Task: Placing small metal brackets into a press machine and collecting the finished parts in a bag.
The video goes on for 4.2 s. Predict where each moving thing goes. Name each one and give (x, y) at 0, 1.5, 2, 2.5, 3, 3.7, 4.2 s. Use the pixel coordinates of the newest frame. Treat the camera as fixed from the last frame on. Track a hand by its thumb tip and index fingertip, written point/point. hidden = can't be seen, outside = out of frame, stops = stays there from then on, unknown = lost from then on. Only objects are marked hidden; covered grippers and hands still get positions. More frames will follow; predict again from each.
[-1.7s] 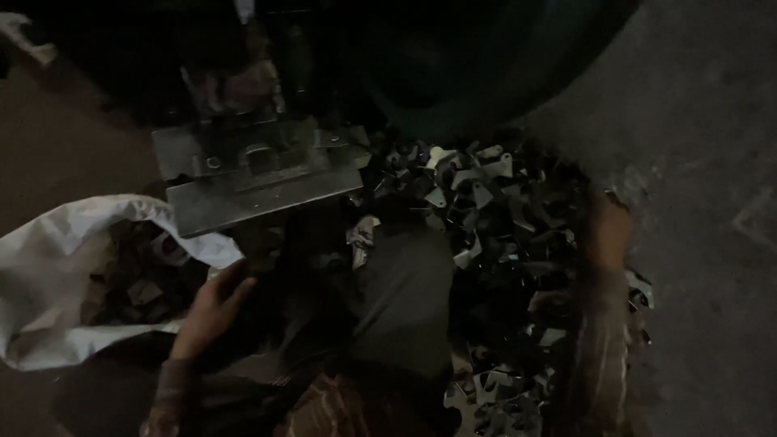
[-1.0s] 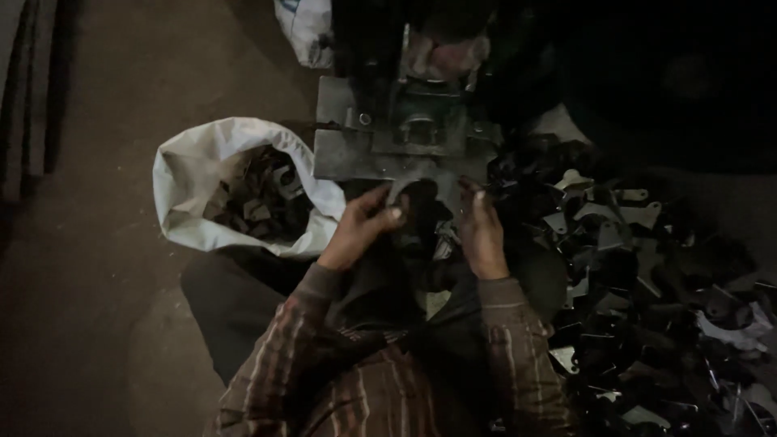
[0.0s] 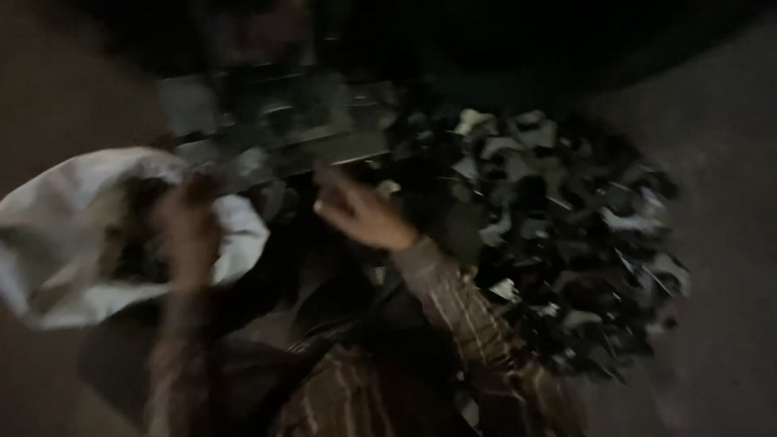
metal bracket: hidden (334, 190) (287, 145) (247, 160) hidden hidden hidden
metal bracket: hidden hidden hidden hidden hidden (325, 167) (277, 146)
left hand: (207, 194)/(208, 175) (315, 230)/(300, 191) (267, 171)/(245, 143) (227, 175)/(227, 163) (194, 243)/(181, 215) (320, 213)/(294, 182) (260, 170)/(225, 133)
right hand: (327, 207)/(328, 166) (334, 188)/(324, 196) (306, 168)/(323, 145) (298, 186)/(307, 164) (573, 193)/(578, 180) (355, 175)/(372, 177) (303, 166)/(314, 147)

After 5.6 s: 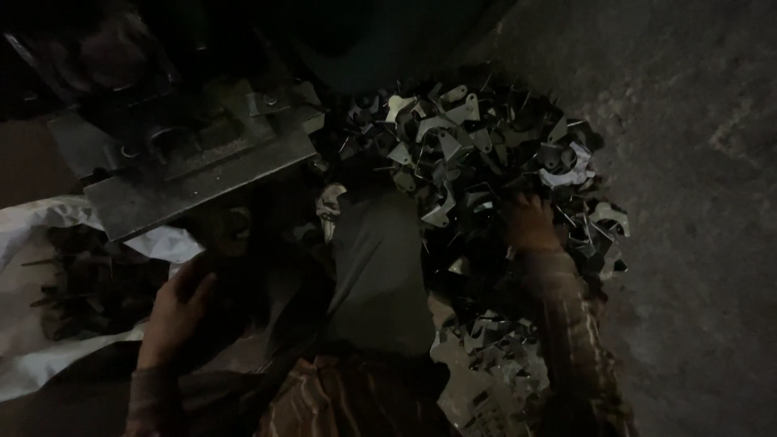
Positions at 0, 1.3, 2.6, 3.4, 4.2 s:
left hand: (210, 278)/(203, 254) (191, 189)/(143, 155) (237, 305)/(232, 280) (232, 311)/(223, 288) (242, 313)/(239, 291)
right hand: (503, 225)/(500, 203) (240, 178)/(247, 145) (547, 231)/(549, 212) (486, 202)/(484, 192) (505, 181)/(499, 175)

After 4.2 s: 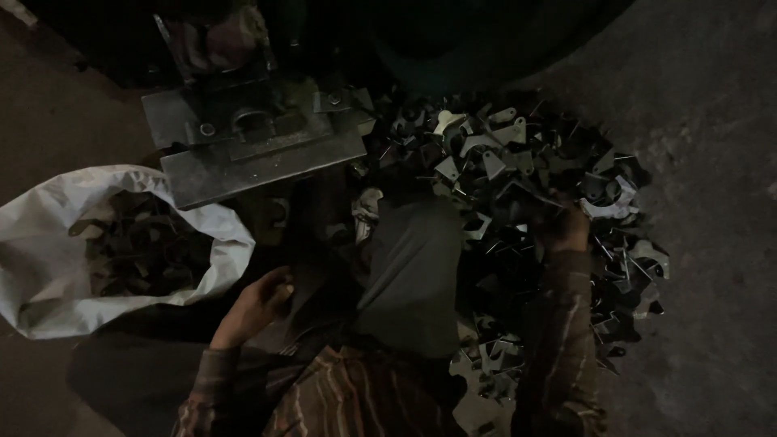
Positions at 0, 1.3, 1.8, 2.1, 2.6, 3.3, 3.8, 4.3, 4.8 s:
metal bracket: (529, 198) (259, 146) (228, 175) (117, 245) hidden hidden hidden hidden hidden
metal bracket: hidden hidden hidden hidden (511, 200) (253, 194) (271, 156) (263, 149) (176, 197)
left hand: (290, 287)/(288, 267) (240, 170)/(211, 139) (196, 198)/(197, 170) (111, 240)/(84, 217) (274, 257)/(277, 237) (247, 203)/(250, 191) (244, 184)/(248, 177) (239, 171)/(216, 145) (162, 201)/(157, 183)
right hand: (559, 199)/(553, 192) (284, 170)/(300, 141) (290, 192)/(301, 165) (468, 204)/(472, 188) (512, 209)/(514, 203) (274, 234)/(273, 195) (302, 187)/(310, 163) (295, 172)/(300, 137) (357, 222)/(357, 190)

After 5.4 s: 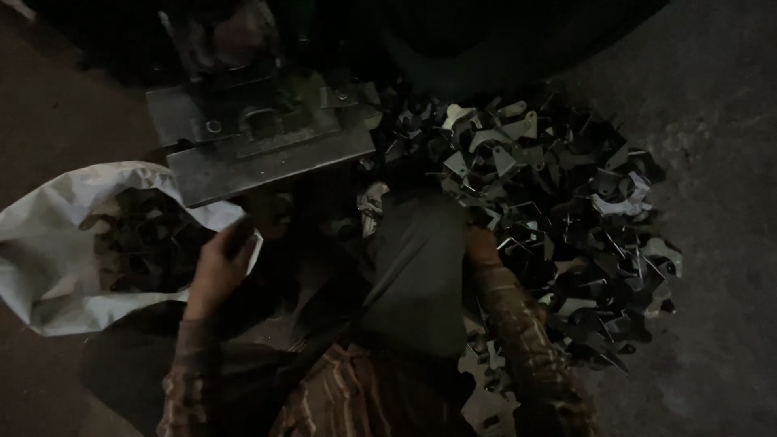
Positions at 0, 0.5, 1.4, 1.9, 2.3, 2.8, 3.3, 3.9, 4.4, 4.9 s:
metal bracket: hidden (415, 182) (284, 147) (294, 152) (154, 240) hidden hidden hidden hidden hidden
metal bracket: hidden hidden hidden hidden hidden hidden (353, 196) (283, 142) (220, 173) hidden
left hand: (250, 240)/(243, 217) (354, 231)/(338, 181) (262, 170)/(237, 144) (264, 158)/(244, 139) (126, 228)/(90, 198) (265, 249)/(260, 226) (324, 233)/(312, 183) (270, 167)/(235, 135) (197, 209)/(194, 191) (222, 242)/(212, 219)
right hand: (463, 236)/(466, 232) (431, 193)/(443, 166) (306, 175)/(316, 142) (294, 172)/(310, 138) (469, 195)/(469, 183) (482, 227)/(483, 214) (380, 194)/(378, 204) (307, 170)/(327, 145) (316, 208)/(313, 183) (475, 217)/(477, 210)

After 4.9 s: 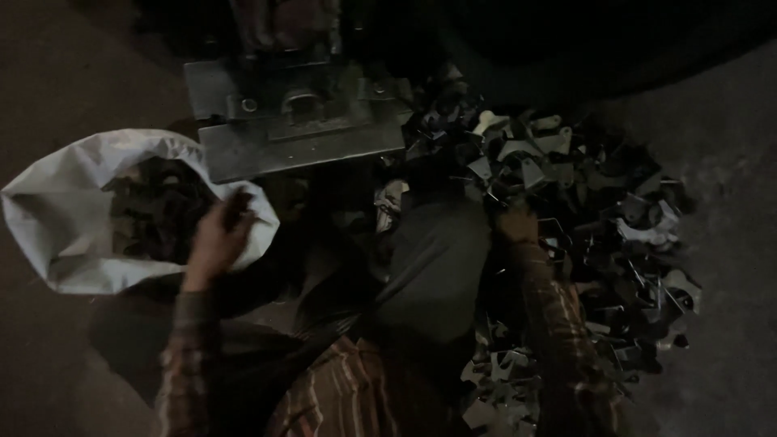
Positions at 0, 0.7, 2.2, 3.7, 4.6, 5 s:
left hand: (251, 213)/(242, 188) (361, 218)/(340, 161) (196, 214)/(179, 182) (288, 155)/(268, 126) (176, 189)/(162, 152) (213, 219)/(201, 196)
right hand: (500, 217)/(502, 210) (431, 169)/(433, 150) (581, 173)/(582, 160) (335, 150)/(352, 132) (426, 151)/(425, 127) (509, 163)/(513, 153)

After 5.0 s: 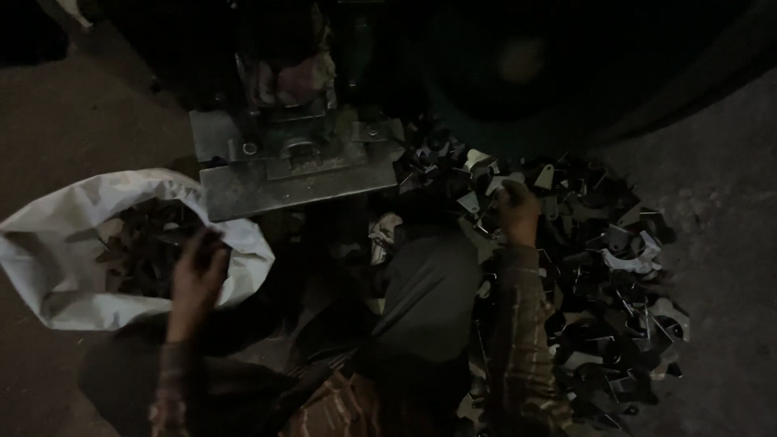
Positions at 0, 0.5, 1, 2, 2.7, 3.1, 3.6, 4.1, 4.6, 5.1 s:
metal bracket: hidden hidden hidden hidden (524, 204) (333, 188) (307, 154) (246, 174) hidden hidden
left hand: (222, 252)/(211, 230) (271, 281)/(264, 262) (275, 285)/(269, 269) (286, 287)/(279, 270) (310, 283)/(307, 257) (315, 221)/(301, 195) (291, 182)/(267, 150) (215, 201)/(214, 185) (221, 246)/(212, 225) (280, 248)/(272, 215)
right hand: (503, 189)/(506, 180) (488, 169)/(495, 163) (522, 200)/(525, 191) (466, 183)/(474, 186) (549, 231)/(544, 229) (376, 204)/(375, 194) (337, 170)/(339, 150) (339, 198)/(340, 172) (485, 198)/(494, 210) (543, 206)/(546, 201)

